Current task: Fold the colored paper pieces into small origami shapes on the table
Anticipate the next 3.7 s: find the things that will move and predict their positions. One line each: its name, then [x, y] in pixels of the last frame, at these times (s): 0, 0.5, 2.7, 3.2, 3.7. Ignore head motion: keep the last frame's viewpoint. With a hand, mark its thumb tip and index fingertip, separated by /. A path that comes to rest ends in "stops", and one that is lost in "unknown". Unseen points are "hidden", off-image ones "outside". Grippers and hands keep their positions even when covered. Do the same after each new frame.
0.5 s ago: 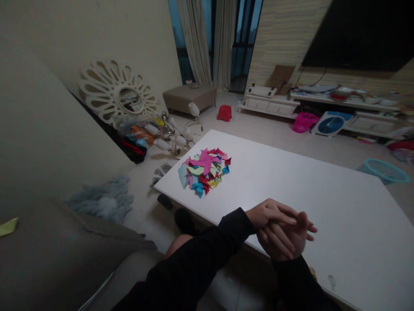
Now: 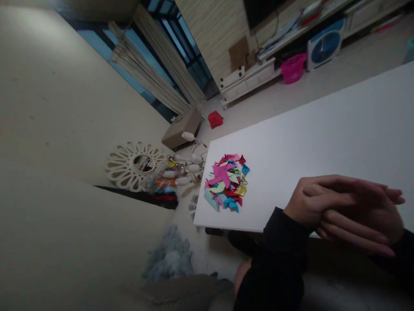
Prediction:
left hand: [365, 203]/[381, 193] [373, 202]/[371, 192] [367, 210]/[359, 184] unknown

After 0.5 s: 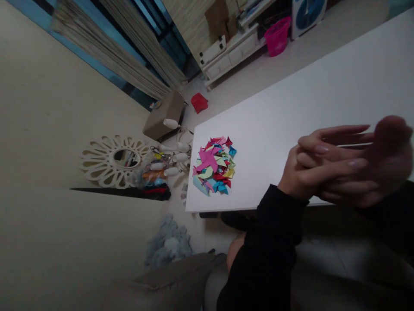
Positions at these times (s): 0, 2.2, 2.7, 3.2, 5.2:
left hand: [365, 159]/[361, 150] [362, 168]/[351, 142] unknown
right hand: [370, 127]/[352, 167] [361, 164]/[326, 186] [341, 164]/[331, 179] [347, 123]/[318, 153] [339, 132]/[341, 171]

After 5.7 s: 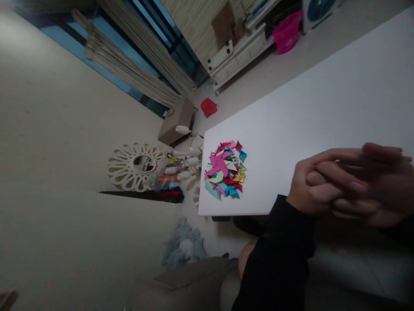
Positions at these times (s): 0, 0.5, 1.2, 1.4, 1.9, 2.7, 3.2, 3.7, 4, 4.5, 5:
pink paper pinwheel: [219, 164] [219, 164] [219, 164] [219, 164] [219, 164] [219, 164] [219, 164] [212, 161] [211, 160] [215, 151] [268, 141]
light green paper pinwheel: [222, 171] [222, 171] [222, 171] [222, 171] [222, 171] [222, 171] [222, 171] [224, 165] [224, 162] [227, 159] [258, 146]
left hand: [363, 185]/[358, 165] [373, 178]/[355, 171] [359, 185]/[354, 149] [354, 185]/[347, 160] [360, 178]/[333, 139] [296, 161]/[288, 148] [231, 169]/[229, 169] [221, 166]/[220, 169] [218, 166]/[216, 168] [221, 158]/[216, 156] [258, 150]/[255, 150]
right hand: [354, 139]/[359, 177] [350, 139]/[364, 183] [412, 120]/[328, 154] [382, 131]/[347, 161] [386, 117]/[349, 137] [348, 162]/[360, 141] [367, 167]/[394, 146] [403, 175]/outside [393, 174]/outside [382, 174]/[400, 159] [372, 171]/[388, 159]

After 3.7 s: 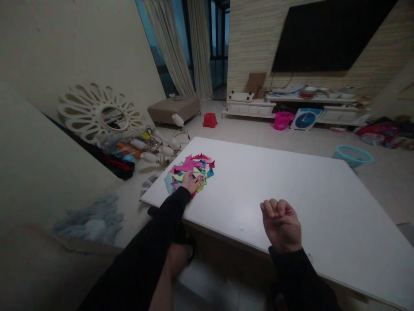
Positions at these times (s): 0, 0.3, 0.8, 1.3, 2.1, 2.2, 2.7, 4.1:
pink paper pinwheel: [188, 164] [188, 163] [197, 159] [234, 177] [246, 190] [247, 192] [260, 192] [249, 203]
light green paper pinwheel: [195, 174] [197, 171] [201, 170] [227, 175] [229, 182] [228, 182] [217, 172] [235, 181]
left hand: [193, 172]/[191, 174] [192, 170]/[190, 171] [199, 166]/[196, 162] [225, 177]/[223, 176] [231, 184]/[229, 179] [231, 183]/[228, 179] [220, 171]/[215, 168] [230, 176]/[227, 175]
right hand: [271, 221]/[282, 219] [269, 220]/[279, 217] [266, 219]/[275, 215] [265, 217]/[272, 214] [256, 195]/[257, 196] [256, 196]/[257, 197] [266, 195]/[266, 197] [254, 199]/[252, 201]

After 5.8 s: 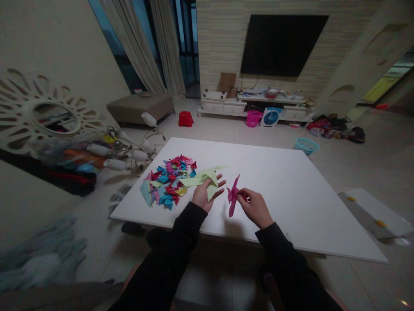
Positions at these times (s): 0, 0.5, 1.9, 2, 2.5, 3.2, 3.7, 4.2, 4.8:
light green paper pinwheel: [206, 179] [210, 178] [221, 180] [220, 180] [214, 173] stops
left hand: [214, 176]/[216, 173] [223, 188]/[222, 174] [222, 182]/[219, 179] [222, 181]/[219, 179] [215, 177]/[213, 173] stops

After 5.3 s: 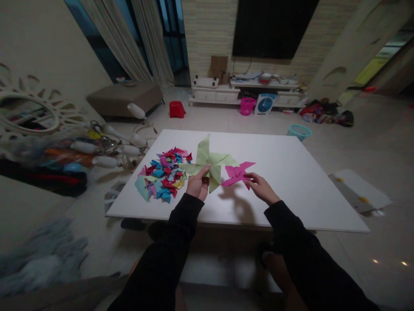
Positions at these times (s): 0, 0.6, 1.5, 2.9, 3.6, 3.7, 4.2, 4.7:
pink paper pinwheel: [237, 175] [235, 185] [229, 195] [269, 161] [277, 162] stops
light green paper pinwheel: [209, 164] [208, 163] [209, 164] [220, 172] [241, 188] [243, 187] [243, 180] [235, 181]
left hand: [211, 165]/[207, 161] [210, 164]/[207, 162] [211, 165]/[208, 162] [224, 172]/[220, 169] [245, 192]/[241, 184] [245, 190]/[238, 181] [233, 185]/[237, 181] [235, 179]/[231, 176]
right hand: [245, 182]/[242, 178] [239, 203]/[237, 201] [231, 208]/[228, 202] [260, 168]/[261, 165] [245, 188]/[244, 186] [244, 186]/[244, 185] [249, 181]/[245, 178] [241, 188]/[234, 181]

